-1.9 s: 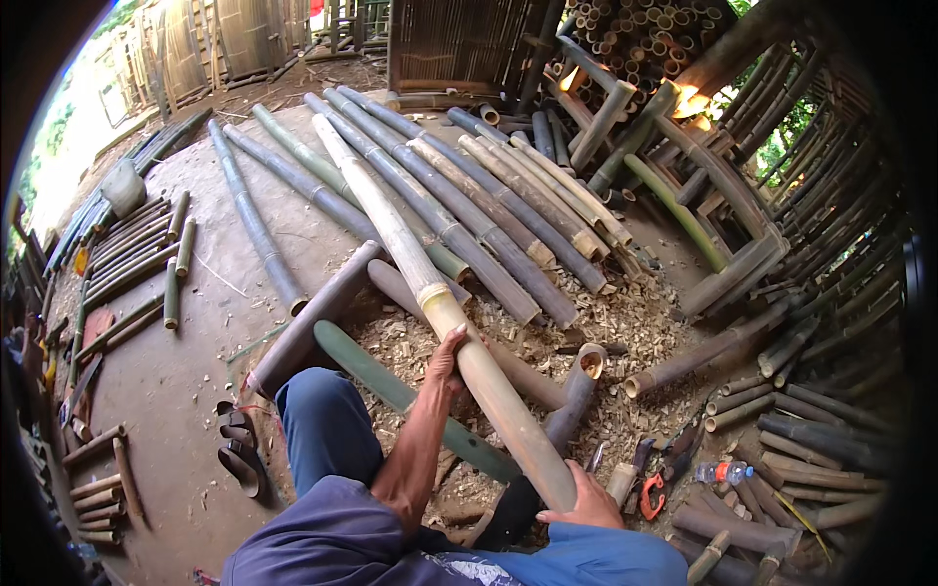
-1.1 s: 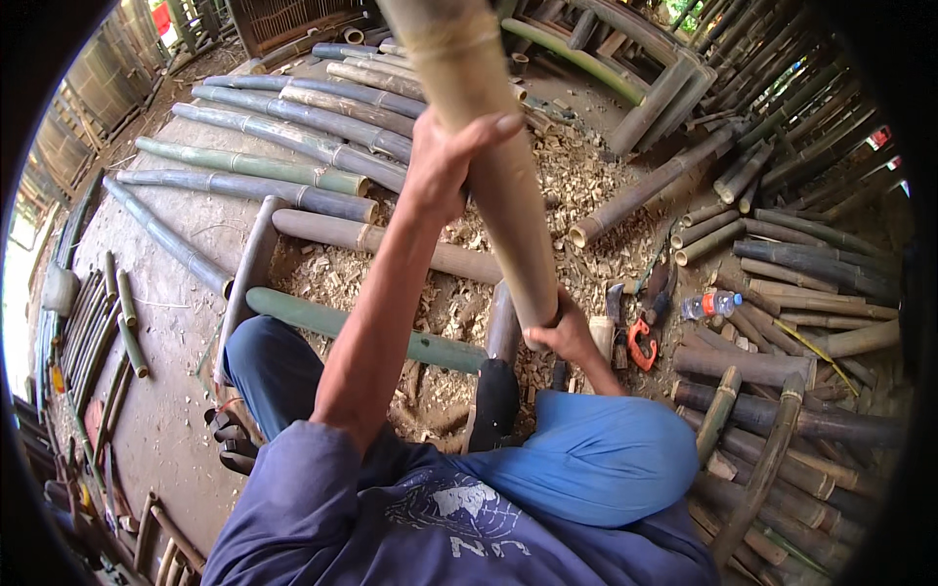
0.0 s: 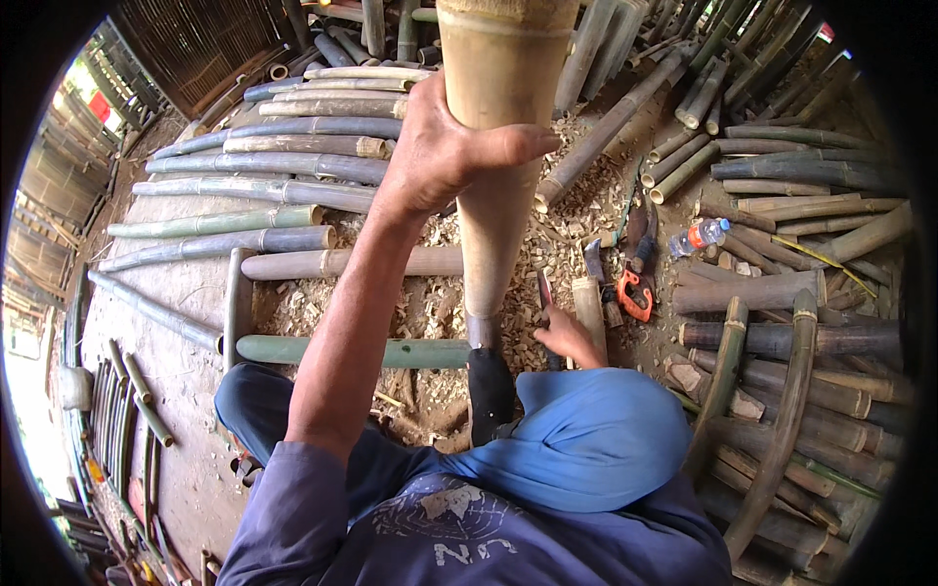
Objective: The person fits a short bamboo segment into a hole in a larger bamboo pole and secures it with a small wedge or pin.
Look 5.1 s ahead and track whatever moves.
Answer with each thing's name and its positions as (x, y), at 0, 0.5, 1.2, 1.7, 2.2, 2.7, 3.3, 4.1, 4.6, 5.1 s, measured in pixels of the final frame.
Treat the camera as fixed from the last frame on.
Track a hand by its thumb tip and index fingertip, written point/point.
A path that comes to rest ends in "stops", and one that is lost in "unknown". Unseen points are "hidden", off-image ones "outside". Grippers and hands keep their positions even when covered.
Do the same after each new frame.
long pale bamboo pole: (503, 51) (574, 59) (643, 62) (788, 201) (767, 357) (726, 345) (780, 321) (723, 108) (450, 202) (340, 220)
dark-handled knife: (545, 299) (545, 299) (545, 299) (545, 299) (545, 299) (545, 299) hidden hidden hidden (567, 288)
left hand: (549, 146)/(530, 101) (598, 201)/(566, 99) (613, 207)/(546, 104) (610, 260)/(568, 190) (605, 279)/(604, 229) (610, 284)/(608, 233) (608, 312)/(605, 226) (601, 250)/(559, 182) (491, 232)/(477, 223) (390, 213)/(391, 220)
right hand: (538, 331)/(548, 313) (495, 306)/(508, 265) (552, 331)/(557, 314) (550, 351)/(560, 324) (497, 347)/(508, 302) (501, 343)/(512, 303) (513, 356)/(525, 315) (556, 361)/(570, 328) (610, 376)/(629, 351) (561, 321)/(579, 283)

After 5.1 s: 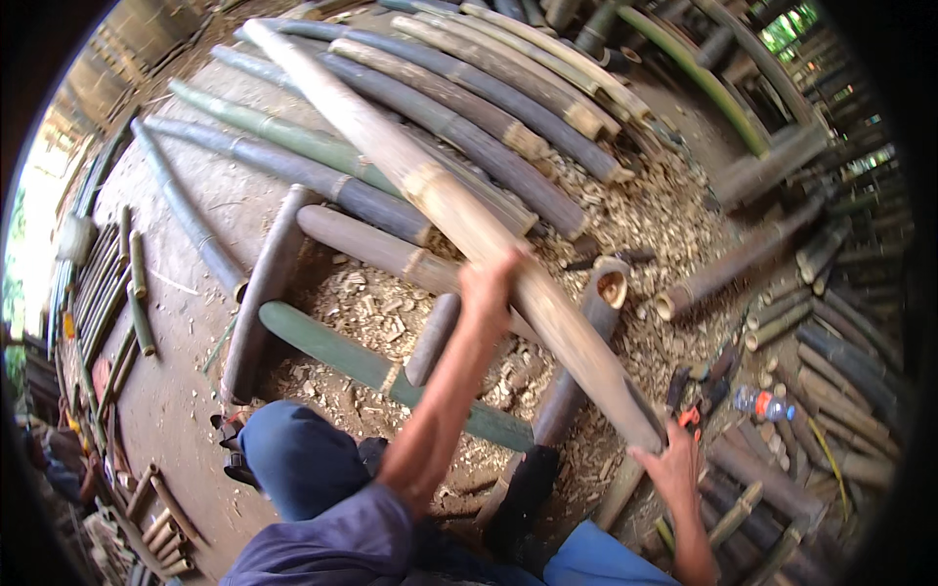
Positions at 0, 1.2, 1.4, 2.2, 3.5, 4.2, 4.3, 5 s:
long pale bamboo pole: (432, 190) (422, 117) stops
dark-handled knife: (646, 412) (530, 240) (500, 250) (558, 344) (540, 376) (547, 376) (546, 374) (553, 379)
short pale bamboo mallet: (620, 492) (620, 492) (620, 492) (643, 470) (666, 480) (646, 464) (638, 496) (708, 488)
left hand: (520, 250)/(511, 250) (523, 308)/(522, 312) (509, 315)/(498, 329) (544, 386)/(526, 368) (530, 385)/(498, 363) (536, 383)/(502, 357) (536, 382)/(501, 355) (543, 388)/(503, 359)
right hand: (630, 453)/(663, 420) (559, 514)/(578, 479) (549, 421)/(575, 412) (595, 458)/(629, 452) (638, 506)/(667, 459) (620, 488)/(648, 452) (617, 495)/(633, 459) (651, 502)/(674, 470)

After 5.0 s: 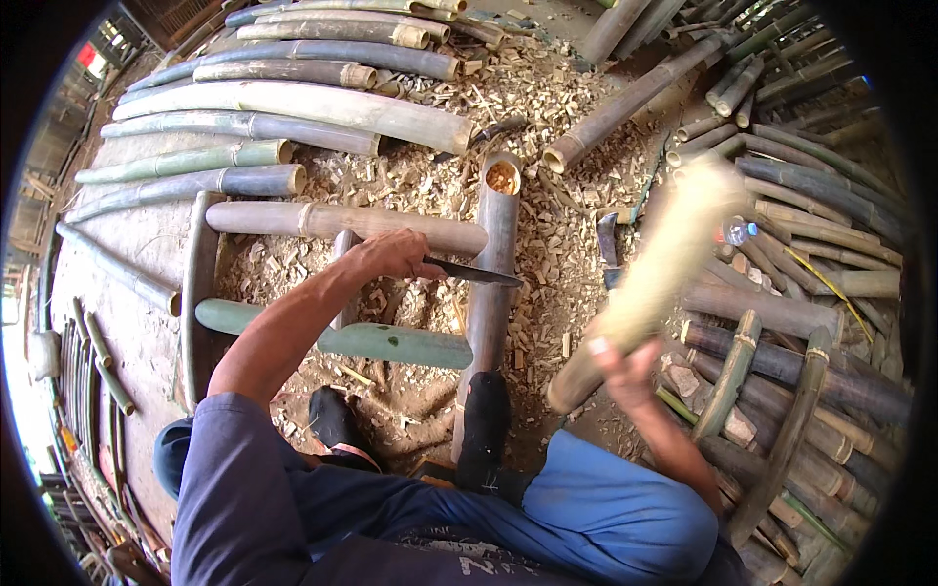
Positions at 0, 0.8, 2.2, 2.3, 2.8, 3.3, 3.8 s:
dark-handled knife: (463, 272) (439, 275) (441, 338) (438, 339) (438, 334) (430, 331) (442, 330)
short pale bamboo mallet: (645, 290) (625, 268) (570, 328) (555, 329) (516, 400) (533, 341) (538, 371)
left hand: (447, 279)/(402, 268) (424, 290)/(397, 289) (402, 350)/(393, 330) (394, 343)/(390, 331) (390, 331)/(390, 331) stops
right hand: (598, 344)/(614, 303) (627, 345)/(616, 293) (570, 374)/(581, 332) (563, 382)/(578, 337) (563, 362)/(551, 340) (562, 358)/(547, 322) (558, 355)/(548, 332)

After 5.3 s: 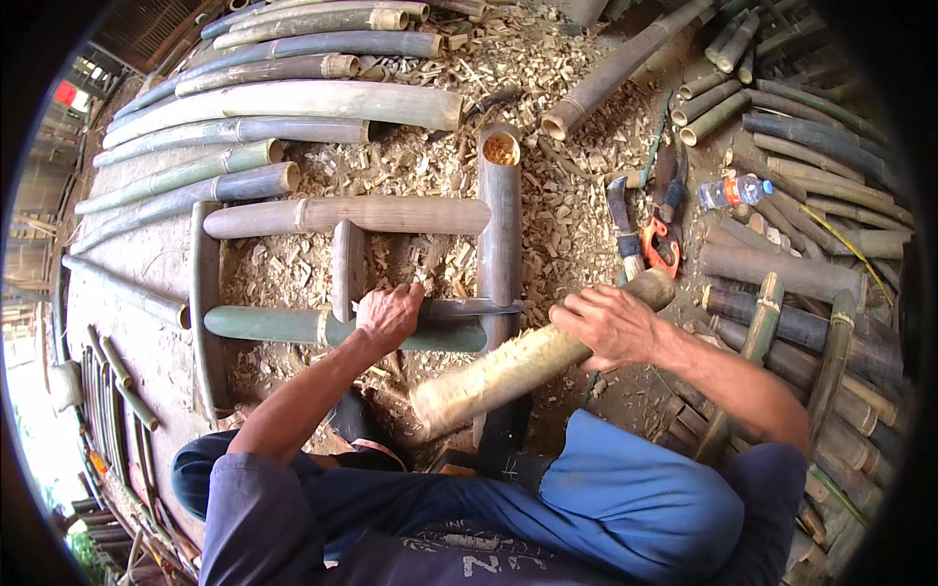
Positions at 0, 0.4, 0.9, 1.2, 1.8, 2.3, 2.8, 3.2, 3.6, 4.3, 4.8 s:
dark-handled knife: (460, 308) (494, 361) (474, 249) (468, 253) (469, 252) (465, 254) (456, 257) (461, 254) (495, 224) (423, 321) (446, 315)
short pale bamboo mallet: (539, 355) (642, 261) (608, 289) (621, 254) (584, 310) (597, 299) (613, 245) (610, 266) (623, 288) (552, 325) (558, 305)
left hand: (409, 303)/(412, 292) (453, 376)/(446, 360) (449, 255)/(419, 255) (446, 263)/(411, 255) (451, 259)/(414, 249) (446, 264)/(407, 257) (445, 268)/(406, 260) (443, 273)/(418, 274) (451, 230)/(436, 222) (408, 325)/(405, 320) (406, 316)/(406, 314)
right hand: (584, 353)/(563, 309) (650, 293)/(634, 267) (609, 331)/(606, 294) (597, 325)/(621, 265) (584, 344)/(590, 304) (601, 343)/(594, 310) (622, 327)/(614, 291) (622, 330)/(616, 273) (625, 326)/(618, 305) (586, 360)/(583, 307) (587, 324)/(565, 287)

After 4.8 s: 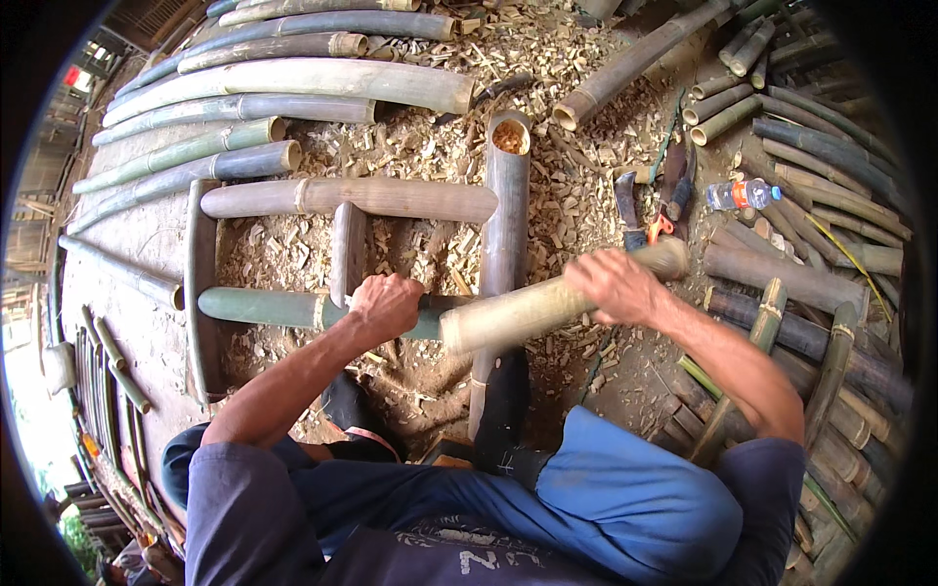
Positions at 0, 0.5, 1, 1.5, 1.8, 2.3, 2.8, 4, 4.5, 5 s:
dark-handled knife: (443, 303) (454, 302) (443, 299) (465, 298) (461, 295) (458, 239) (459, 227) (450, 248) (451, 289) (412, 300)
short pale bamboo mallet: (557, 297) (533, 373) (559, 297) (554, 349) (542, 360) (579, 285) (618, 269) (582, 248) (590, 270) (539, 307)
left hand: (402, 303)/(402, 301) (403, 302)/(402, 300) (400, 299)/(400, 292) (407, 300)/(406, 293) (410, 302)/(417, 280) (441, 262)/(427, 248) (441, 250)/(419, 251) (424, 256)/(386, 248) (409, 294)/(405, 266) (397, 305)/(393, 292)
right hand: (586, 318)/(565, 279) (583, 339)/(561, 310) (587, 314)/(570, 277) (589, 318)/(573, 285) (583, 368)/(554, 318) (582, 358)/(597, 302) (606, 319)/(618, 273) (576, 305)/(601, 245) (580, 326)/(599, 269) (565, 349)/(567, 289)

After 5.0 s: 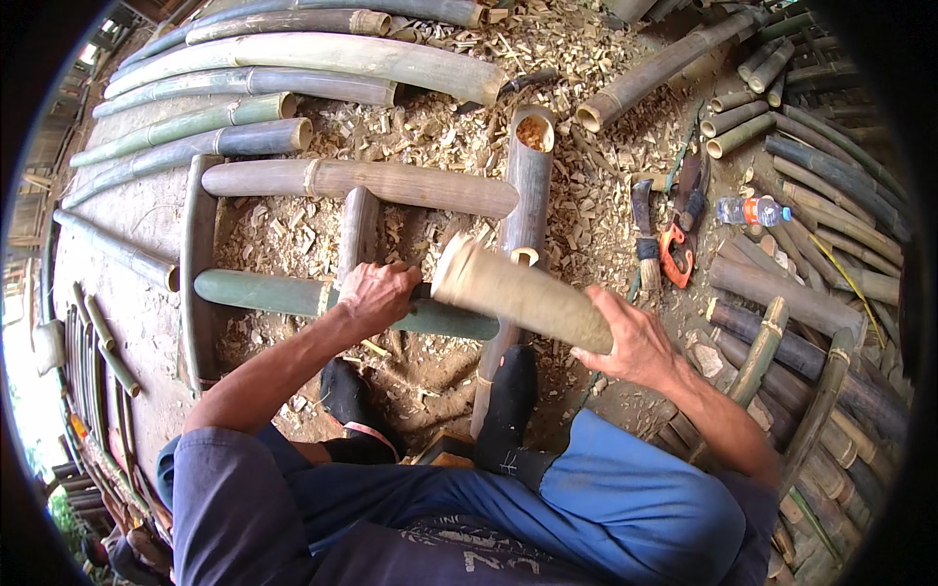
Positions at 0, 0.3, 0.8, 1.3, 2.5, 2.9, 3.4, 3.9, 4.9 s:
dark-handled knife: (424, 292) (456, 290) (460, 291) (459, 285) (473, 222) (468, 242) (461, 241) (471, 241) (486, 276)
short pale bamboo mallet: (557, 309) (565, 311) (564, 309) (555, 333) (619, 316) (612, 309) (619, 283) (582, 273) (626, 277)
small cut-out bamboo chip: (538, 281) (538, 281) (538, 281) (538, 281) (572, 289) hidden hidden hidden hidden
left hand: (407, 296)/(404, 283) (397, 287)/(402, 278) (400, 286)/(403, 276) (398, 283)/(405, 271) (444, 244)/(427, 241) (442, 247)/(415, 239) (436, 250)/(406, 238) (446, 247)/(406, 238) (463, 284)/(431, 278)
right hand: (579, 354)/(587, 294) (601, 335)/(580, 287) (600, 318)/(579, 275) (590, 344)/(566, 298) (584, 290)/(583, 297) (594, 322)/(634, 304) (598, 336)/(629, 297) (573, 334)/(597, 287) (614, 315)/(630, 265)

